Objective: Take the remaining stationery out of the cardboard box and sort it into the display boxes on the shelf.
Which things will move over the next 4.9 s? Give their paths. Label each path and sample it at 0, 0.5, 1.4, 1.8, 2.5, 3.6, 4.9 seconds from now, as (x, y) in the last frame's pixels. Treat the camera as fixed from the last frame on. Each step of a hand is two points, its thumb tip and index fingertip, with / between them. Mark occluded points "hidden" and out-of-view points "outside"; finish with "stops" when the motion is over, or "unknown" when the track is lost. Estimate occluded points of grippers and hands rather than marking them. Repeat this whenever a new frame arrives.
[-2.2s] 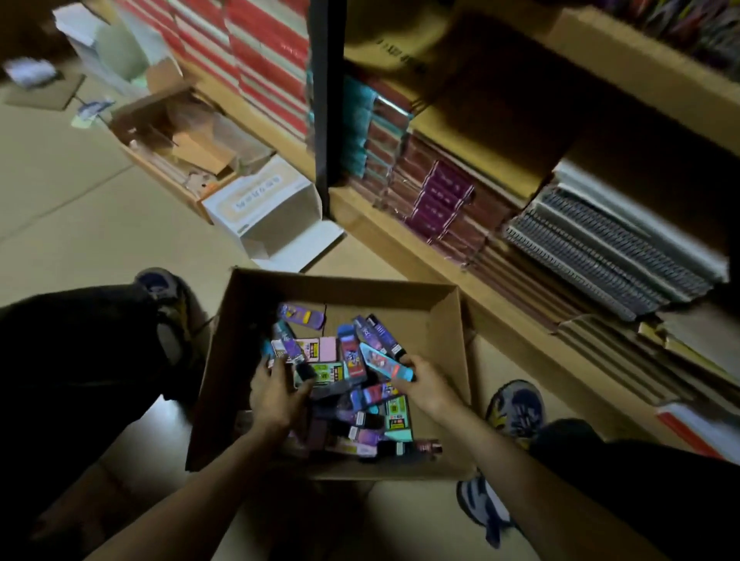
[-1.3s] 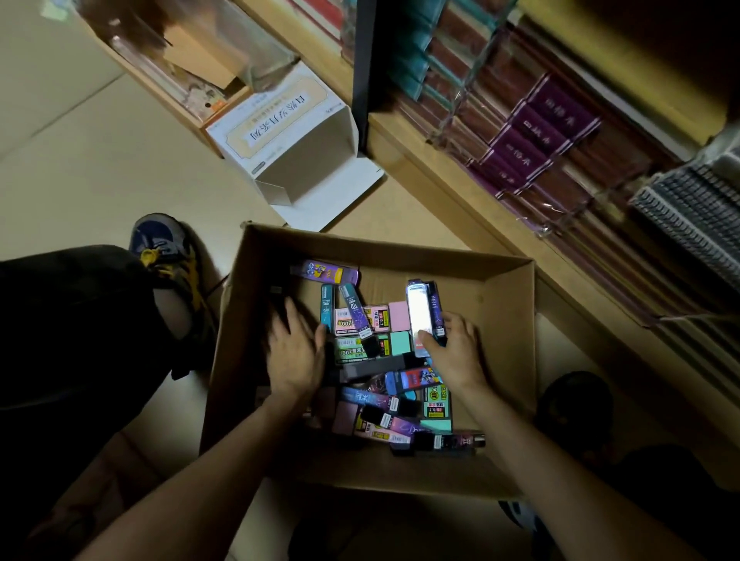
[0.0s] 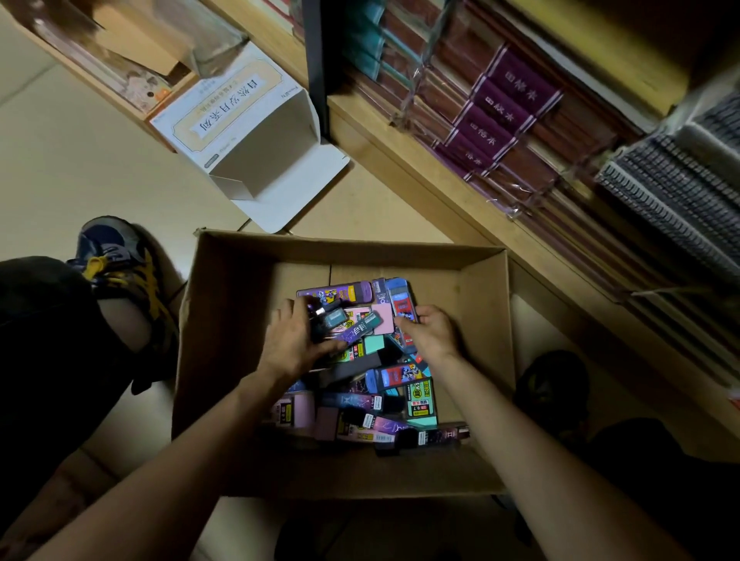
blue lead case with red label: (401, 305) (403, 308) (410, 304) (479, 296) hidden hidden hidden
light blue cartoon lead case: (407, 345) (409, 360) (386, 348) (400, 318) (606, 142) hidden hidden
blue-violet lead tube with black cap: hidden hidden (400, 298) (452, 279) (603, 313) hidden hidden
teal lead tube with black cap: (328, 320) (326, 321) (369, 325) (384, 355) hidden hidden hidden
left hand: (344, 341)/(314, 303) (324, 331)/(311, 307) (392, 315)/(392, 304) (401, 300)/(409, 296) outside/(675, 143) unknown
right hand: (389, 321)/(401, 316) (392, 325)/(396, 318) (393, 307)/(390, 298) (456, 294)/(446, 277) (694, 329)/(704, 251) unknown

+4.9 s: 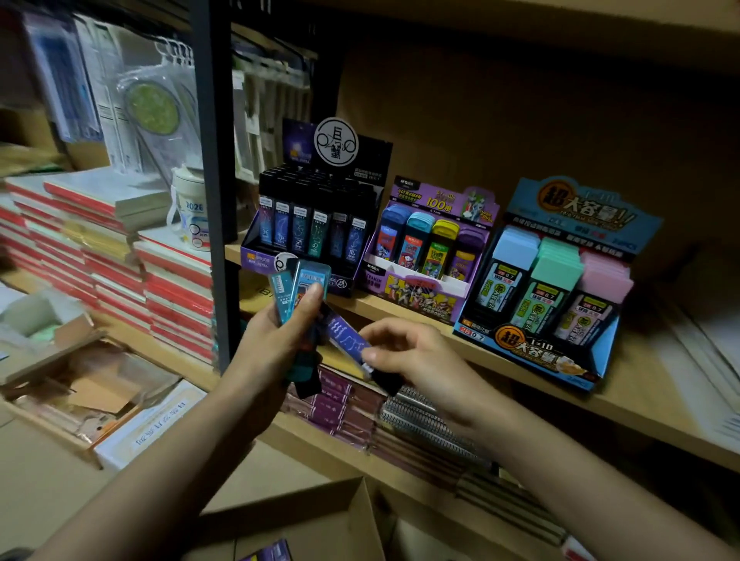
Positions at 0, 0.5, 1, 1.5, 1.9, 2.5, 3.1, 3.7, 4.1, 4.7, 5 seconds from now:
light blue cartoon lead case: (306, 312) (313, 331) (220, 292) (187, 291) (193, 291) (226, 292) (341, 301) (366, 359) (420, 239) (409, 242) (410, 242)
blue-violet lead tube with black cap: (356, 348) (361, 299) (352, 228) (340, 227) (339, 231) stops
teal lead tube with black cap: (284, 303) (292, 337) (203, 281) (177, 283) (182, 283) (215, 284) (292, 327) (305, 304) (299, 305) (293, 295) (293, 300)
left hand: (321, 290)/(328, 306) (338, 345)/(324, 330) (232, 270)/(252, 273) (199, 273)/(221, 275) (203, 273)/(224, 273) (237, 273)/(255, 282) (323, 314)/(328, 312) (348, 305)/(338, 305) (323, 275)/(326, 293) (311, 266)/(322, 281) (307, 271)/(321, 282)
right hand: (361, 353)/(352, 343) (374, 273)/(376, 265) (371, 201)/(374, 189) (353, 198)/(356, 186) (346, 205)/(354, 191) (340, 206)/(352, 224) (371, 278)/(375, 275) (355, 311)/(345, 299) (436, 209)/(434, 200) (422, 219)/(426, 208) (419, 227)/(425, 209)

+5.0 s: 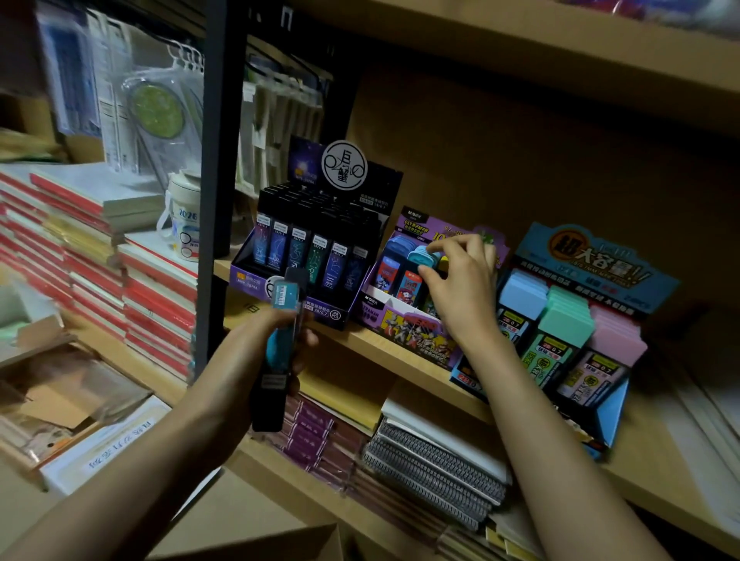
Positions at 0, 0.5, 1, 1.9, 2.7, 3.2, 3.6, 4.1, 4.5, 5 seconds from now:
teal lead tube with black cap: (281, 333) (326, 328) (299, 335) (353, 256) (353, 262) stops
purple lead tube with black cap: hidden (309, 341) (241, 310) (207, 289) (204, 302) (251, 204) (259, 222) (277, 239) (290, 274) (286, 263)
left hand: (300, 302)/(314, 315) (339, 347)/(347, 337) (286, 313)/(273, 294) (206, 259)/(234, 275) (207, 279)/(225, 281) (251, 201)/(258, 188) (241, 221)/(270, 202) (277, 233)/(267, 214) (287, 262)/(283, 252) (266, 263)/(265, 235)
right hand: (423, 262)/(431, 243) (329, 312)/(331, 315) (325, 386)/(329, 366) (360, 222)/(367, 213) (360, 225)/(365, 217) (353, 239)/(362, 230) (359, 242)/(365, 233) (361, 243)/(370, 234) (338, 272)/(341, 265) (315, 264)/(324, 264)

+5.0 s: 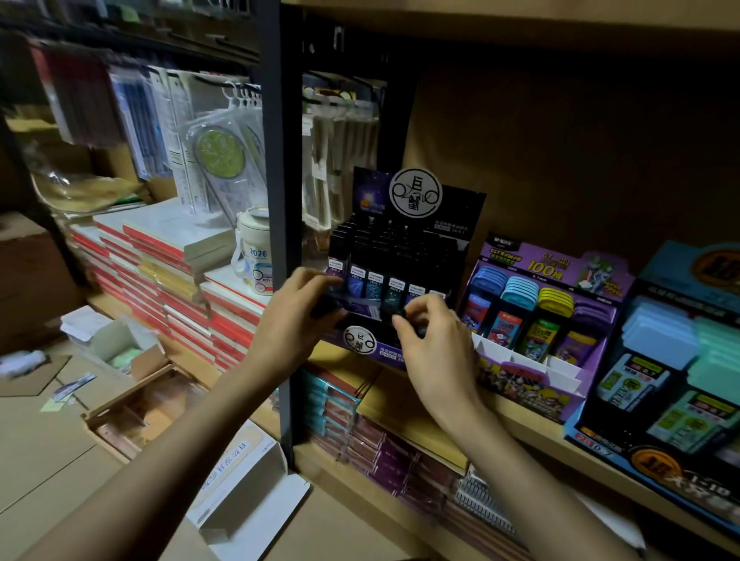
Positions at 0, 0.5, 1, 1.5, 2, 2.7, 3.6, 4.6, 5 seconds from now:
purple lead tube with black cap: (361, 307) (340, 278) (330, 282) stops
wide mint green lead case: hidden hidden hidden hidden hidden outside hidden outside (401, 504)
purple and teal lead tube: hidden hidden hidden hidden outside outside outside outside (387, 551)
left hand: (341, 311)/(337, 279) (321, 326)/(316, 301) (322, 328)/(316, 301) (303, 383)/(305, 367) outside outside outside outside outside/(433, 542)
right hand: (395, 312)/(404, 309) (359, 240)/(359, 226) (329, 245)/(329, 230) (362, 325)/(356, 305) outside outside outside outside outside

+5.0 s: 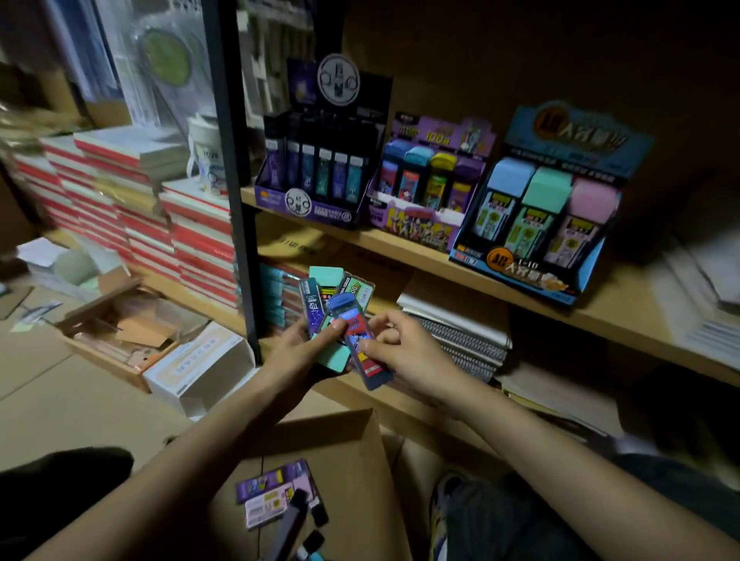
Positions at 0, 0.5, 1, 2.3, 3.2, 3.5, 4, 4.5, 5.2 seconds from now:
blue lead case with red label: (360, 340) (382, 246) (384, 158) (388, 165) stops
wide mint green lead case: (345, 324) (340, 249) (300, 225) (364, 224) (542, 188) (544, 211) (537, 213) (533, 222) (533, 211)
wide mint green lead case: (326, 291) (325, 211) (275, 192) (309, 191) (371, 236) (374, 239) (379, 237) (388, 236) (400, 241)
purple and teal lead tube: (313, 310) (309, 229) (261, 207) (291, 204) (352, 232) (357, 233) (363, 231) (371, 229) (402, 253)
left hand: (345, 325)/(350, 319) (339, 250)/(340, 239) (296, 219)/(300, 220) (332, 219)/(336, 219) (367, 231)/(383, 238) (373, 233)/(388, 242) (376, 235)/(391, 242) (384, 238)/(399, 241) (412, 263)/(408, 258)
right hand: (356, 337)/(362, 330) (384, 231)/(386, 193) (389, 145)/(398, 128) (382, 224)/(388, 209) (560, 173)/(562, 169) (564, 197)/(568, 185) (559, 205)/(562, 200) (552, 219)/(553, 223) (414, 226)/(409, 230)

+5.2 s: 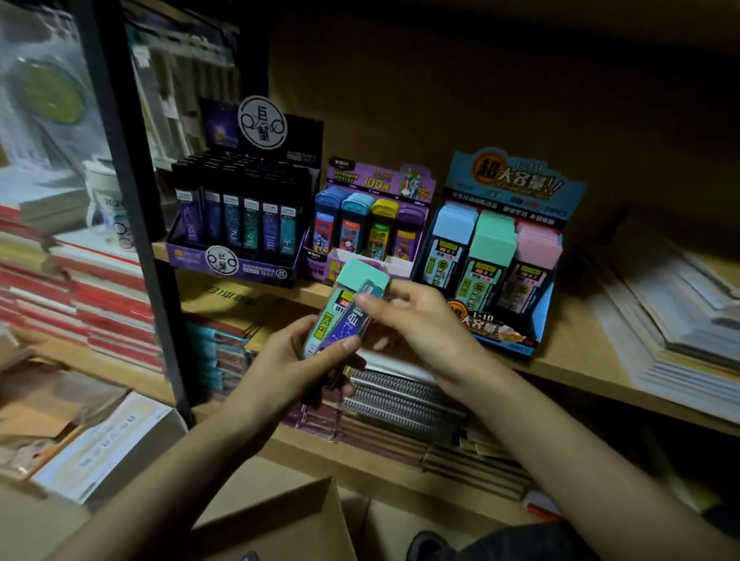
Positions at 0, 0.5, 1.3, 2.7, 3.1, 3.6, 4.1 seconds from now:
wide mint green lead case: (343, 308) (497, 251) (483, 278) (476, 274) stops
purple and teal lead tube: (345, 329) (325, 306) (345, 318) (202, 250) (203, 191) (205, 214) (190, 217)
left hand: (358, 343)/(354, 328) (337, 315)/(339, 314) (347, 329)/(354, 333) (202, 269)/(193, 241) (197, 258)/(162, 220) (196, 259)/(177, 225) (169, 463)/(168, 446)
right hand: (358, 292)/(352, 294) (524, 227)/(514, 224) (502, 257)/(503, 265) (213, 212)/(211, 194) (210, 154)/(211, 143) (206, 184)/(214, 178) (237, 378)/(233, 363)

